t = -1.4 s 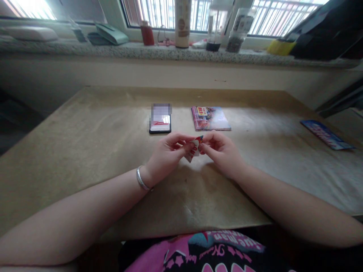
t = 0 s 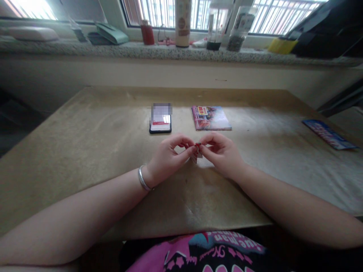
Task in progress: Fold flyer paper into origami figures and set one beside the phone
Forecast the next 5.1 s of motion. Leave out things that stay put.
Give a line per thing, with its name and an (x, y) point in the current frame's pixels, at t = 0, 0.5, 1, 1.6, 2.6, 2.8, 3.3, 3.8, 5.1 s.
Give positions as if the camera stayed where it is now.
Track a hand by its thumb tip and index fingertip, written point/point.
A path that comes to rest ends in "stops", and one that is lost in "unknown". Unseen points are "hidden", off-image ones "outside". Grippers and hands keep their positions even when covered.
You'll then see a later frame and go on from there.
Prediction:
folded red and white flyer paper: (196, 151) (195, 151) (195, 147) (194, 140) (195, 139) (194, 140) (194, 142) (195, 144) (194, 150)
left hand: (197, 148)/(194, 149) (194, 147)/(196, 147) (197, 146)/(196, 146) (198, 148)/(194, 137) (198, 155)/(195, 138) (198, 156)/(196, 138) (196, 149)/(194, 142) (198, 145)/(195, 142) (194, 151)/(192, 141)
right hand: (197, 147)/(201, 148) (196, 149)/(200, 150) (195, 150)/(197, 140) (193, 152)/(196, 138) (192, 152)/(194, 142) (193, 156)/(192, 142) (193, 151)/(192, 147) (195, 144)/(195, 145) (194, 153)/(196, 146)

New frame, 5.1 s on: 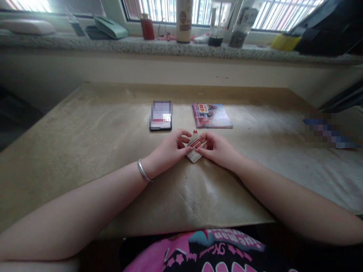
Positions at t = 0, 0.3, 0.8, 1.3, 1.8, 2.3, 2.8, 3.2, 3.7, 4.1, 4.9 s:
left hand: (194, 149)/(193, 139) (192, 149)/(192, 134) (192, 149)/(193, 142) (191, 150)/(193, 143) (191, 150)/(193, 144) (191, 156)/(195, 160) (190, 160)/(194, 162) (186, 155)/(193, 158) stops
right hand: (195, 151)/(196, 143) (195, 150)/(195, 144) (195, 146)/(193, 137) (192, 153)/(191, 140) (193, 154)/(190, 139) (199, 153)/(198, 153) (200, 153)/(197, 155) (199, 157)/(194, 159) (199, 163)/(191, 165) (201, 151)/(191, 151) (199, 148)/(190, 142)

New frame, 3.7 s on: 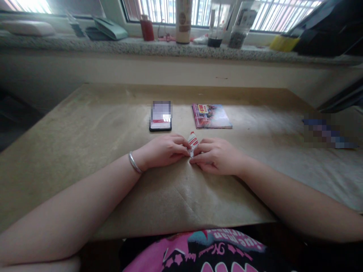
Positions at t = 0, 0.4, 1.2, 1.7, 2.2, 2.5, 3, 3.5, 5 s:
left hand: (187, 155)/(192, 159) (186, 154)/(193, 156) (187, 155)/(193, 156) (183, 145)/(188, 135) (183, 144)/(188, 138) (186, 145)/(187, 143) (188, 141)/(190, 139) (195, 146)/(193, 142) (195, 147)/(196, 147)
right hand: (199, 163)/(191, 165) (202, 151)/(191, 151) (199, 149)/(190, 142) (198, 145)/(192, 145) (197, 152)/(192, 146) (205, 142)/(200, 140) (203, 143)/(198, 141) (200, 143)/(197, 145) (204, 143)/(202, 146)

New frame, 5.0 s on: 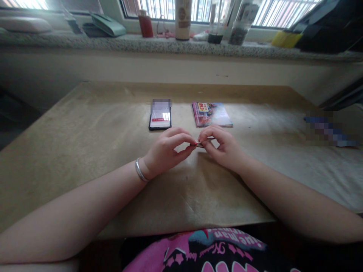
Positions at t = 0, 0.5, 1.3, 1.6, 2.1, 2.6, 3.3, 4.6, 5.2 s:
folded red and white flyer paper: (199, 144) (199, 148) (197, 150) (196, 150) (196, 148) (196, 150) (196, 152) (201, 133) (198, 141)
left hand: (195, 146)/(196, 146) (194, 147)/(196, 144) (197, 145)/(195, 143) (197, 144)/(194, 143) (195, 143)/(194, 143) (196, 144)/(195, 142) (195, 142)/(192, 144) (191, 137)/(187, 137) (188, 145)/(192, 137)
right hand: (203, 142)/(202, 145) (201, 144)/(200, 145) (199, 145)/(199, 147) (198, 144)/(198, 147) (198, 144)/(199, 148) (199, 144)/(199, 146) (197, 145)/(196, 146) (204, 140)/(202, 137) (201, 146)/(197, 140)

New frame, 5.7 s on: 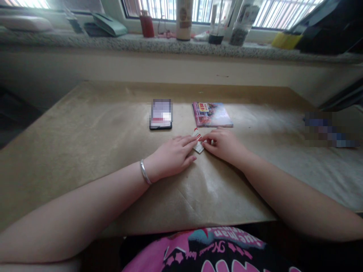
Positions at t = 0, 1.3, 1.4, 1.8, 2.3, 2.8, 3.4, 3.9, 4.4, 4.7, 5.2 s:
folded red and white flyer paper: (198, 142) (197, 142) (197, 142) (196, 142) (195, 141) (194, 147) stops
left hand: (196, 157)/(199, 142) (193, 161)/(197, 141) (192, 161)/(197, 141) (185, 153)/(191, 151) (187, 153)/(195, 146) (188, 148)/(187, 147) (185, 146)/(187, 147) (187, 147)/(190, 144) (185, 147)/(183, 147) (182, 145)/(181, 146) (182, 143)/(177, 145)
right hand: (203, 143)/(200, 142) (200, 144)/(196, 136) (201, 147)/(197, 140) (203, 146)/(201, 146) (198, 153)/(200, 143) (203, 149)/(200, 151) (199, 147)/(201, 146) (201, 147)/(195, 144) (197, 147)/(199, 149) (198, 147)/(203, 149) (201, 147)/(205, 150)

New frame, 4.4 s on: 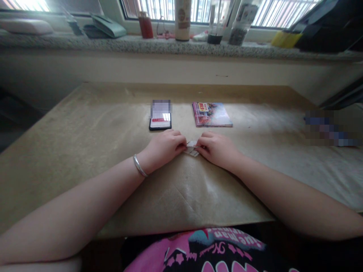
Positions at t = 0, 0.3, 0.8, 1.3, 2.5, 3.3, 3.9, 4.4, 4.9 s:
left hand: (184, 148)/(183, 148) (182, 146)/(180, 147) (182, 144)/(177, 146) (177, 145)/(176, 146) (179, 146)/(178, 148) (179, 146)/(177, 148) (182, 146)/(182, 147) (190, 145)/(191, 148) (189, 147)/(187, 144)
right hand: (196, 147)/(199, 150) (198, 147)/(203, 150) (201, 147)/(205, 150) (202, 147)/(205, 150) (206, 149)/(206, 150) (206, 150)/(206, 152) (202, 145)/(204, 148) (202, 142)/(201, 142) (198, 146)/(198, 145)

